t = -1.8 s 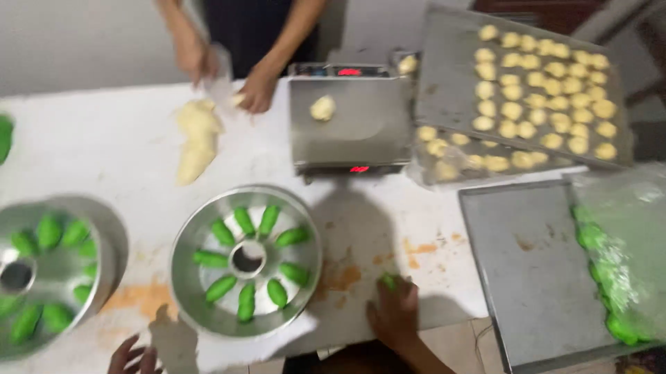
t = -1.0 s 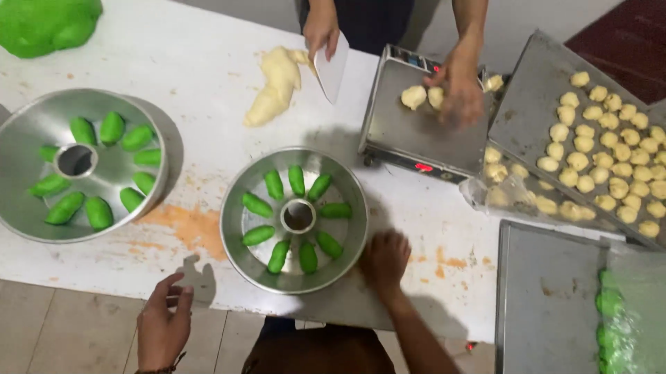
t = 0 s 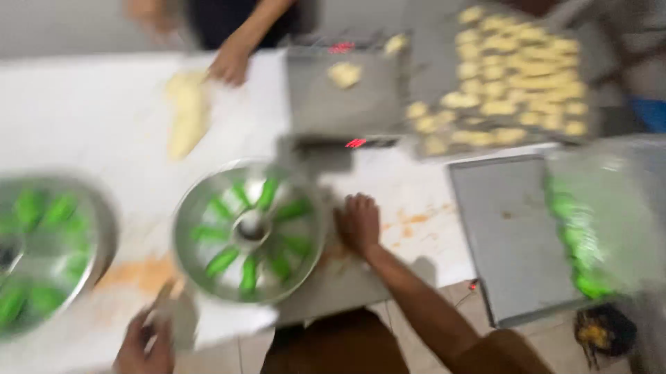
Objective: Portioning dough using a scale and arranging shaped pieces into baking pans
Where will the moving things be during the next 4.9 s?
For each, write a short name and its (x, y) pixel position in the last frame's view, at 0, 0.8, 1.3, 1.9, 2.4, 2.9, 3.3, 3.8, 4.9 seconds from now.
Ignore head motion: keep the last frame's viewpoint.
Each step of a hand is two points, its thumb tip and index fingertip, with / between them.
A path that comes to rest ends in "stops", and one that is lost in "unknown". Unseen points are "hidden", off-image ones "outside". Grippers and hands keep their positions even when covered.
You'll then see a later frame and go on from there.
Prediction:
green dough piece: (281, 266) (281, 266) (276, 263) (324, 250) (363, 240) (352, 243) (339, 276) (266, 269) (262, 275)
left hand: (165, 325)/(158, 310) (150, 346)/(143, 333) outside/(139, 364) (151, 343)/(143, 329) (141, 340)/(135, 326) (140, 333)/(134, 318) (119, 346)/(113, 332) (108, 369)/(103, 356) (200, 304)/(198, 303)
right hand: (341, 216)/(351, 220) (310, 235)/(299, 223) (283, 270)/(296, 266) (370, 221)/(383, 213) (353, 229)/(372, 230) (343, 251)/(360, 244) (341, 285)/(332, 269) (270, 277)/(275, 269) (290, 271)/(296, 268)

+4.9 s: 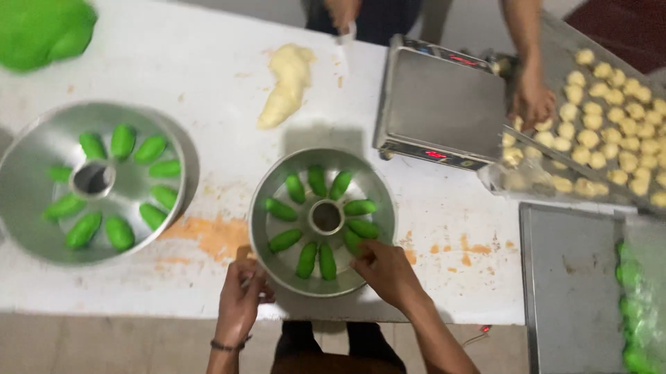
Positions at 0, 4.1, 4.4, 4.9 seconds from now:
smaller metal ring pan: (323, 221) (527, 326) stops
metal tray of yellow dough balls: (557, 181) (557, 181) (557, 181) (538, 218)
clear plastic sheet: (526, 179) (526, 179) (526, 179) (535, 220)
clear plastic sheet: (645, 291) (626, 293) (606, 325) (606, 325)
left hand: (261, 272)/(257, 270) (608, 284)/(602, 277) (468, 258)/(466, 254) (443, 231)/(432, 229)

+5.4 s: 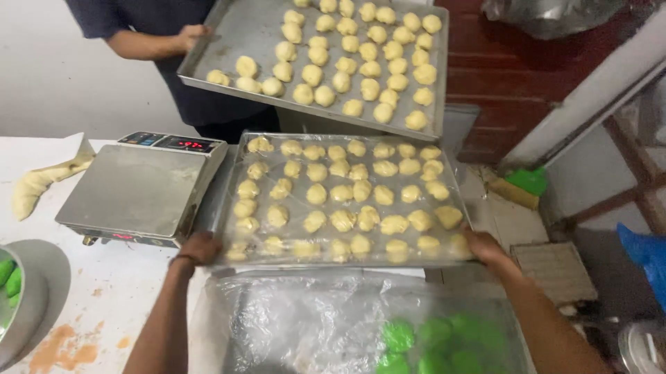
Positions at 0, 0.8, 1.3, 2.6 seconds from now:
metal tray of yellow dough balls: (341, 199) (376, 305) (317, 265) (251, 278)
clear plastic sheet: (341, 203) (376, 298) (383, 252) outside
right hand: (461, 220)/(467, 239) (566, 346)/(561, 348) (468, 263)/(458, 273) outside

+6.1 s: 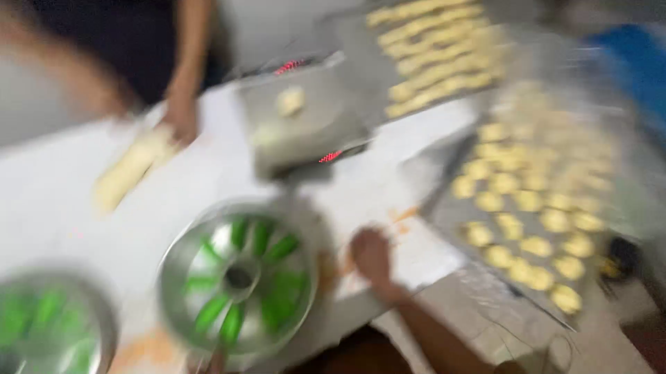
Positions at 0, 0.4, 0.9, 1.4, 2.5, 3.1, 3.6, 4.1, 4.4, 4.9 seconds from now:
smaller metal ring pan: (239, 280) (229, 291) (219, 299) (213, 295) (203, 307) (227, 287) (232, 291) (237, 293) (220, 297) (191, 320)
yellow dough piece: hidden hidden hidden hidden hidden hidden (344, 237) (359, 237) stops
left hand: (229, 351)/(217, 351) (227, 356)/(224, 372) (224, 356)/outside (221, 358)/outside (220, 356)/outside (218, 356)/(214, 372) unknown
right hand: (360, 242)/(365, 243) (366, 249)/(371, 245) (359, 263)/(371, 250) (353, 244)/(364, 236) (359, 222)/(372, 223) (340, 274)/(354, 245) (344, 253)/(345, 232) (483, 247)/(482, 228) (384, 271)/(406, 245) (393, 239)/(398, 239)

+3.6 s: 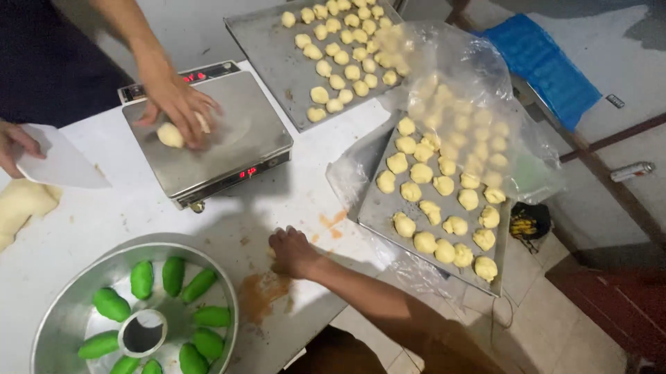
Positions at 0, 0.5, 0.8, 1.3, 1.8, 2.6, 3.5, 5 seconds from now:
smaller metal ring pan: (154, 336) (155, 339) (153, 333) (142, 345) (137, 349) (136, 348) (136, 346) (141, 337)
yellow dough piece: (404, 225) (406, 225) hidden hidden hidden (274, 305) (300, 234) (301, 236)
right hand: (274, 269)/(274, 247) (408, 237)/(405, 219) (319, 279)/(338, 248) (321, 246)/(327, 245) (308, 287)/(308, 275) (263, 305)/(276, 284) (299, 252)/(311, 236) (331, 244)/(329, 237)

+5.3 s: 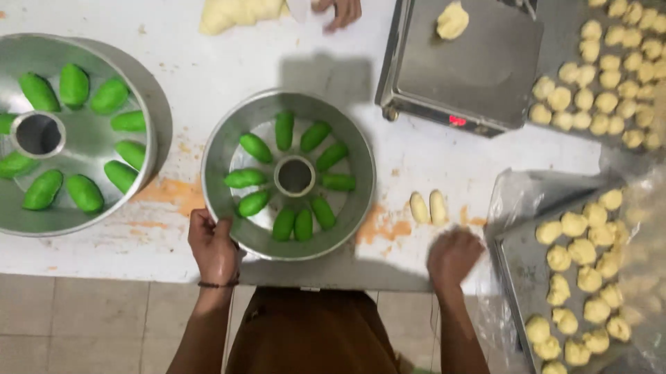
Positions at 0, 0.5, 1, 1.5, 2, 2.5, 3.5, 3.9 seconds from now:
smaller metal ring pan: (289, 177) (287, 180) (283, 179) (280, 178) (290, 182) (282, 189) (277, 187) (272, 193)
green dough piece: (323, 212) (323, 212) (323, 212) (323, 212) (323, 212) (324, 214) (379, 231) (367, 271)
yellow dough piece: hidden (423, 247) (401, 244) (395, 265) (454, 210) stops
left hand: (222, 221)/(215, 223) (223, 224)/(214, 227) (218, 220)/(210, 227) (220, 217)/(209, 228) (226, 221)/(220, 222) (233, 240)/(228, 245) (222, 243)/(214, 225) (223, 238)/(214, 238)
right hand: (446, 233)/(453, 235) (415, 246)/(416, 255) (388, 242)/(404, 241) (388, 271)/(394, 260) (448, 226)/(453, 204) (324, 230)/(319, 214) (363, 234)/(377, 232) (360, 286)/(355, 274)

